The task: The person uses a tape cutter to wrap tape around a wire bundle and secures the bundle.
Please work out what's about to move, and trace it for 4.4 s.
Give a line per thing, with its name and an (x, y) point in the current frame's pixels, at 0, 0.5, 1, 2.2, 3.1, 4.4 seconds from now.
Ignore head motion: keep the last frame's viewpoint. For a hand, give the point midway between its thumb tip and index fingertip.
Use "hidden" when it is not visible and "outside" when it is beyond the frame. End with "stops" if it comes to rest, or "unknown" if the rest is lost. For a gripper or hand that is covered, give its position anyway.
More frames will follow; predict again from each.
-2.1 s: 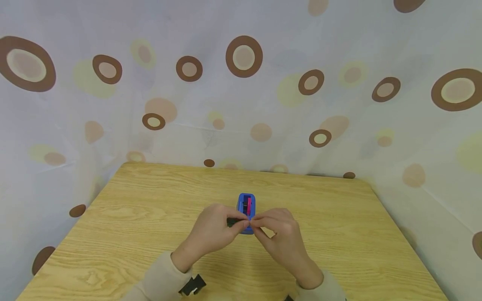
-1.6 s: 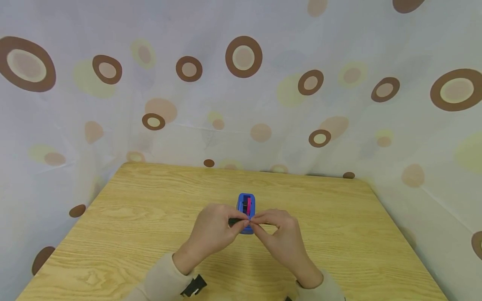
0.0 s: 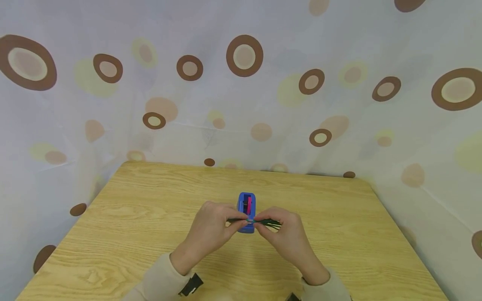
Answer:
green wire bundle: (251, 222) (250, 221) (249, 221) (245, 237) (243, 254) (239, 275)
left hand: (254, 219) (250, 218) (246, 218) (239, 234) (237, 250) (233, 271)
right hand: (259, 221) (261, 221) (263, 221) (262, 236) (260, 251) (256, 271)

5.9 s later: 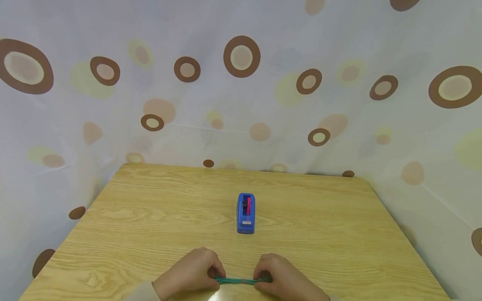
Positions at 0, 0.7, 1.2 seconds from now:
left hand: (229, 279) (234, 269) (237, 250)
right hand: (258, 279) (259, 269) (264, 251)

